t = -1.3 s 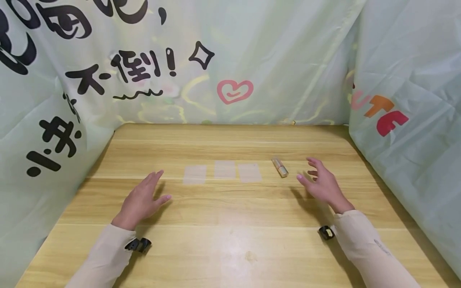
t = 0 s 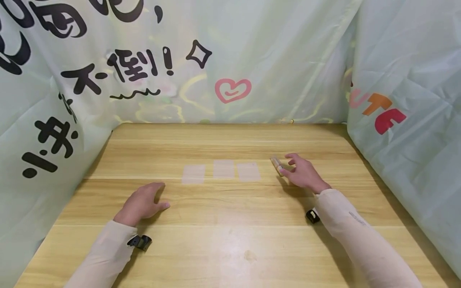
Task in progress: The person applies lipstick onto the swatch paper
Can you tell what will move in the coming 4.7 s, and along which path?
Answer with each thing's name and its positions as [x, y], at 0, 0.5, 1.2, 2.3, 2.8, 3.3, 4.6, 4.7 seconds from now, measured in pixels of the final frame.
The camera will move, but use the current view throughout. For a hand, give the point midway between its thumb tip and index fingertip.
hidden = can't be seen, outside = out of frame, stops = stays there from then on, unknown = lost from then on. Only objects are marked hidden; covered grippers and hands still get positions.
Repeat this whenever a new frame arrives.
red lipstick with metallic tube: [279, 166] [279, 166] [279, 165] [278, 165] [279, 163] [279, 162] [270, 161] [270, 161]
clear lipstick cap: [275, 162] [275, 162] [275, 161] [274, 162] [273, 161] [273, 159] [264, 158] [264, 157]
left hand: [169, 195] [168, 197] [168, 198] [168, 198] [169, 197] [172, 188] [201, 170] [203, 169]
right hand: [287, 163] [284, 164] [283, 167] [283, 167] [284, 167] [285, 165] [276, 164] [276, 164]

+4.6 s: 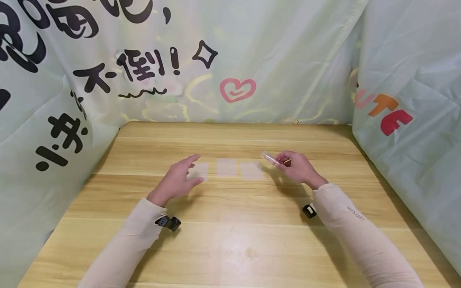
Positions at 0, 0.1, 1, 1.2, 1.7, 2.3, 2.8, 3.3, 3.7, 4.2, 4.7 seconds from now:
red lipstick with metallic tube: [274, 160] [274, 160] [269, 160] [267, 160] [261, 160] [256, 166] [251, 167] stops
clear lipstick cap: [267, 157] [267, 157] [262, 157] [260, 157] [253, 157] [248, 164] [243, 166] [245, 172] [239, 172] stops
left hand: [205, 167] [207, 167] [222, 163] [225, 163] [233, 161] [242, 164] [245, 167] [248, 170] [248, 173] stops
right hand: [280, 163] [279, 163] [273, 162] [272, 162] [266, 162] [261, 167] [256, 169] stops

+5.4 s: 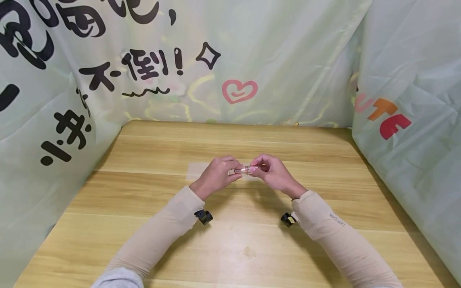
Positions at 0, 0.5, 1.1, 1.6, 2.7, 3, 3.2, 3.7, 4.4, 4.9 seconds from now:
red lipstick with metallic tube: [250, 169] [257, 166] [259, 163] [262, 163] [262, 167] [262, 167] [262, 168] [261, 168] [260, 166] [258, 164]
clear lipstick cap: [236, 171] [232, 169] [229, 168] [228, 170] [225, 184] [225, 189] [226, 191] [224, 195] stops
left hand: [246, 174] [242, 172] [238, 170] [237, 172] [233, 188] [233, 192] [233, 194] [231, 198] [234, 195] [242, 181]
right hand: [254, 169] [260, 166] [266, 163] stops

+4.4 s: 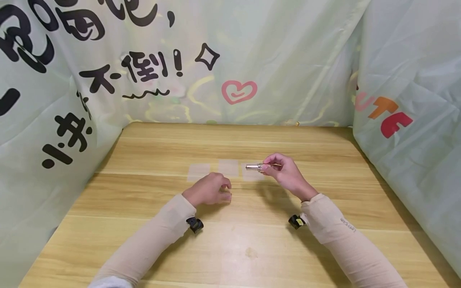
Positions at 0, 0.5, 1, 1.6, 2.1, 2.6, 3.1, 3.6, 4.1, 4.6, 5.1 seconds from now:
red lipstick with metallic tube: [260, 166] [258, 164] [255, 161] [251, 160] [250, 160] stops
left hand: [235, 195] [242, 181] [247, 167] [248, 158] stops
right hand: [266, 167] [266, 165] [262, 160] [259, 160] stops

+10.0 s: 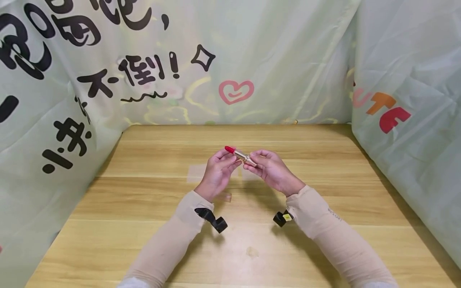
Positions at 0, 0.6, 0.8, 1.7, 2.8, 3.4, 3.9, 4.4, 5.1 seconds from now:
red lipstick with metallic tube: [242, 156] [242, 155] [241, 155] [232, 155] [223, 159] [219, 158] [216, 159] [214, 158] [212, 157]
left hand: [240, 153] [227, 153] [222, 153] [205, 155] [201, 173] [198, 176] [199, 174] [200, 172] [199, 170]
right hand: [254, 156] [253, 154] [252, 154] [242, 153] [231, 157] [226, 157] [222, 158] [219, 157] [217, 156]

